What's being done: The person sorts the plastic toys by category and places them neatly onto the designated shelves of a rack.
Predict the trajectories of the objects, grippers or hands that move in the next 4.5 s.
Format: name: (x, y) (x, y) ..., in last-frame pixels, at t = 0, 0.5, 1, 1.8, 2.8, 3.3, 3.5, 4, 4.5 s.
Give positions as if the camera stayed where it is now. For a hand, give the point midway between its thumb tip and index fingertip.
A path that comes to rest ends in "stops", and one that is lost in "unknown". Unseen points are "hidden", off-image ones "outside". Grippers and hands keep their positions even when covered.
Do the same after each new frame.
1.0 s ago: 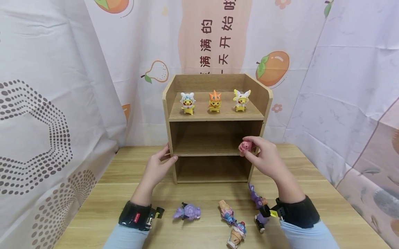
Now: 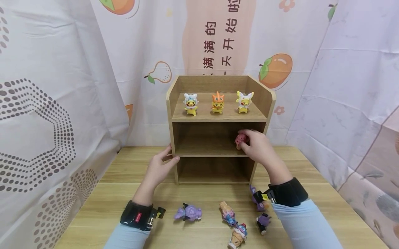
right hand: (244, 137) (244, 137) (243, 136) (243, 135) (247, 138) (256, 143) (263, 144) (278, 150) (287, 156)

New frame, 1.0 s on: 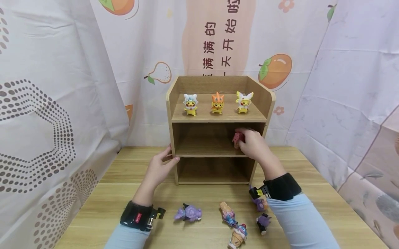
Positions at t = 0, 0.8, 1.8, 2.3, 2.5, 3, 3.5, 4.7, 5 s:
right hand: (243, 136) (243, 135) (247, 139) (256, 143) (262, 144) (278, 150) (287, 156) (292, 177) (290, 183)

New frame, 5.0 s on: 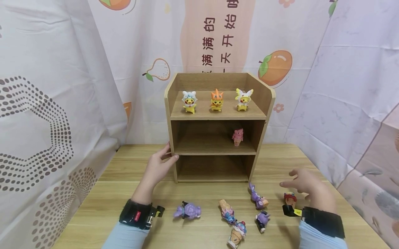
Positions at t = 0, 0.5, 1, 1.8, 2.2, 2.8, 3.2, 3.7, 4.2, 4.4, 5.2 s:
red and yellow ice cream cone toy: (290, 199) (290, 199) (291, 200) (291, 201) (290, 198) (288, 189) (287, 180) (285, 173) (284, 167) (284, 164) (280, 158)
right hand: (290, 180) (289, 188) (289, 194) (290, 199) (289, 195) (289, 185) (290, 175) (287, 169) (285, 163) (285, 161) (282, 156)

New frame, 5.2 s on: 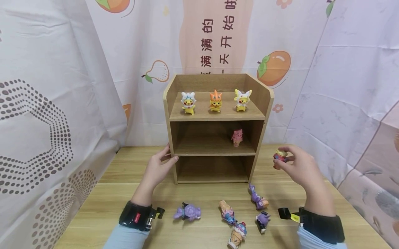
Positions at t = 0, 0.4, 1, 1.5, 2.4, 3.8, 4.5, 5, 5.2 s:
red and yellow ice cream cone toy: (279, 158) (276, 157) (268, 157) (261, 157) (248, 158) (237, 159) (234, 147) (231, 138) (230, 136)
right hand: (282, 156) (279, 155) (270, 156) (263, 157) (249, 158) (239, 160) (236, 148) (232, 139) (229, 137)

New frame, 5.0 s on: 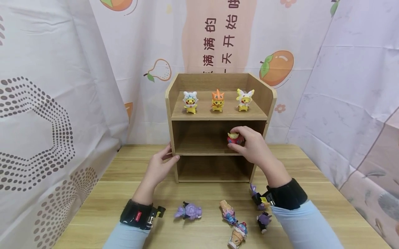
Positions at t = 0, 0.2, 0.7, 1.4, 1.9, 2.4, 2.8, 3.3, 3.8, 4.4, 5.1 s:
red and yellow ice cream cone toy: (233, 138) (231, 136) (227, 135) stops
right hand: (234, 139) (231, 137) (227, 135) (224, 137) (223, 137) (226, 137) (226, 137) (227, 137) (227, 136) (229, 138) (231, 150)

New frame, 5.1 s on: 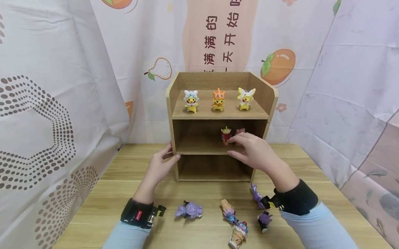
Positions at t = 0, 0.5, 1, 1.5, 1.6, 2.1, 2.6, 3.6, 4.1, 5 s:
blue and pink ice cream cone toy: (229, 211) (229, 211) (229, 211) (229, 211) (229, 211) (229, 211) (226, 210) (226, 208) (226, 202) (226, 196)
right hand: (232, 149) (234, 164) (235, 178) (233, 194) (233, 198) (237, 215) (237, 219) (234, 213) (232, 202) (231, 195)

